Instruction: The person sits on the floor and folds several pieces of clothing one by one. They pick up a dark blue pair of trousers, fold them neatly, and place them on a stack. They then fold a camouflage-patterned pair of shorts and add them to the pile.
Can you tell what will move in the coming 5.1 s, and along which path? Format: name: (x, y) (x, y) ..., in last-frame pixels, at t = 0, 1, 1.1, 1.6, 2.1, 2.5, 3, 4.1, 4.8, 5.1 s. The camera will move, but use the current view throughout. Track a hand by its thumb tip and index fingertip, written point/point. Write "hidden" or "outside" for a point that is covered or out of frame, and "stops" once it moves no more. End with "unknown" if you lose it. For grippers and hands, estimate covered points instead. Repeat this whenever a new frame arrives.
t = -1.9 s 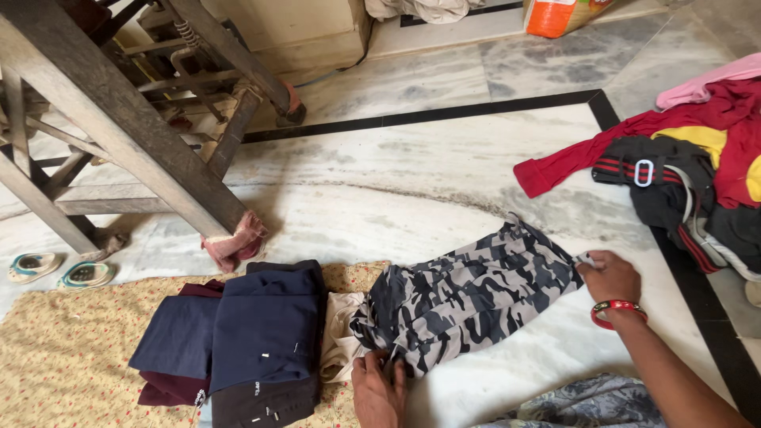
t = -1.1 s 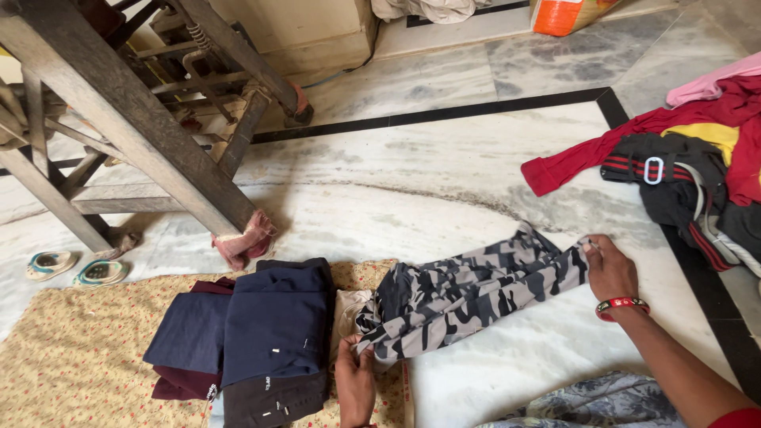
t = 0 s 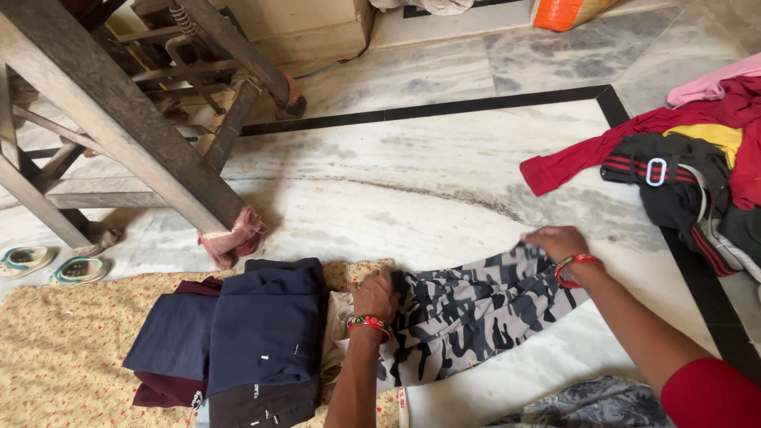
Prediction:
camouflage-patterned garment: (476, 313) (454, 289) (454, 290) (457, 288) (442, 298) (442, 299) (444, 297) (422, 325) (429, 325) (433, 322)
left hand: (397, 292)/(385, 264) (433, 308)/(405, 271) (432, 312)/(404, 277) (426, 298)/(400, 271) (419, 304)/(396, 278) (460, 311)/(433, 275) (486, 315)/(461, 278) (365, 315)/(362, 316) (408, 328)/(375, 335) (408, 316)/(412, 321)
right hand: (523, 237)/(530, 240) (516, 238)/(552, 234) (516, 244)/(553, 237) (520, 240)/(532, 228) (496, 250)/(495, 249) (490, 268)/(502, 279) (490, 272)/(491, 273) (448, 308)/(443, 297) (449, 307)/(452, 310) (453, 296)/(456, 300)

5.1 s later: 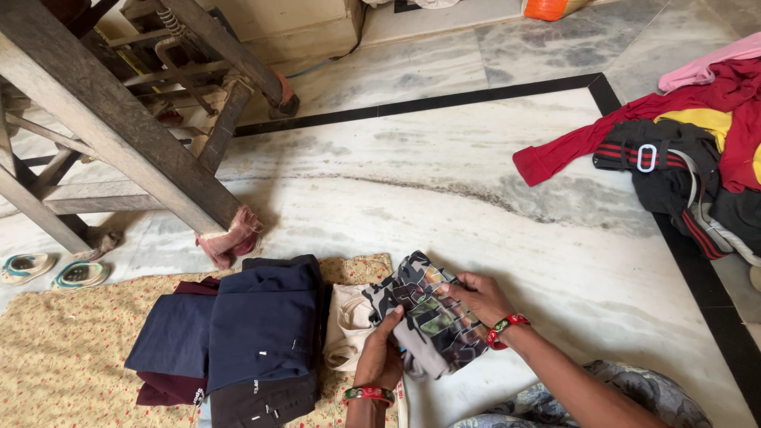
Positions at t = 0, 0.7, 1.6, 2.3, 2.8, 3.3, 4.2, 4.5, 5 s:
camouflage-patterned garment: (426, 316) (425, 312) (455, 288) (437, 306) (382, 308) (183, 320) (156, 345) (154, 327) hidden
left hand: (400, 311)/(405, 316) (420, 293)/(425, 299) (423, 277)/(431, 267) (415, 288)/(418, 294) (346, 308)/(357, 305) (136, 341)/(144, 314) (206, 338)/(189, 304) (211, 292)/(198, 274) (414, 253)/(405, 236)
right hand: (444, 289)/(448, 293) (442, 297)/(439, 249) (496, 253)/(460, 270) (472, 260)/(445, 279) (401, 298)/(394, 273) (197, 327)/(223, 270) (398, 305)/(389, 302) (508, 292)/(501, 281) (510, 282)/(504, 281)

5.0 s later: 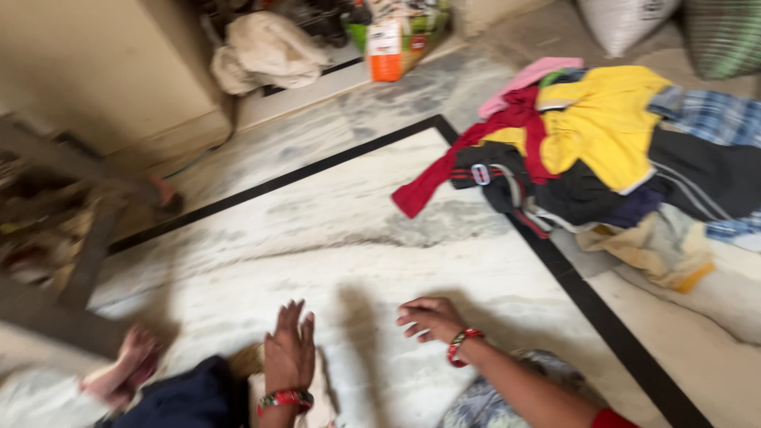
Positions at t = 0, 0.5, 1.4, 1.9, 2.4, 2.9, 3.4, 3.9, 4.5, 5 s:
small dark purple garment: (631, 208) (631, 208) (631, 208) (631, 208) (631, 208) (644, 199) (591, 172) (484, 257) (422, 317) (422, 331)
left hand: (310, 315)/(300, 301) (405, 309)/(398, 296) (492, 310)/(480, 272) (467, 294)/(455, 268) (462, 300)/(453, 274) (457, 303)/(452, 278) (463, 301)/(458, 278) (473, 294)/(456, 273) (395, 282)/(399, 279) (390, 318)/(379, 304)
right hand: (404, 311)/(402, 311) (417, 295)/(408, 306) (484, 279)/(470, 287) (479, 277)/(461, 284) (580, 210)/(567, 212) (621, 199)/(629, 195) (562, 170)/(558, 177) (452, 223)/(448, 239) (419, 293)/(409, 275) (416, 301)/(416, 296)

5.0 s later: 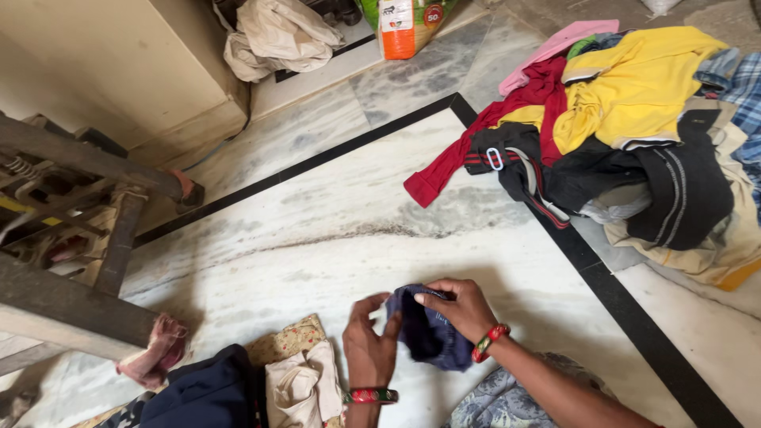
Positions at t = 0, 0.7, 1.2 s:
small dark purple garment: (428, 328) (396, 308) (338, 354)
left hand: (393, 316)/(382, 302) (387, 319)/(395, 302) (327, 287)/(338, 266)
right hand: (422, 298)/(422, 292) (381, 313)/(379, 298) (363, 341)/(358, 329)

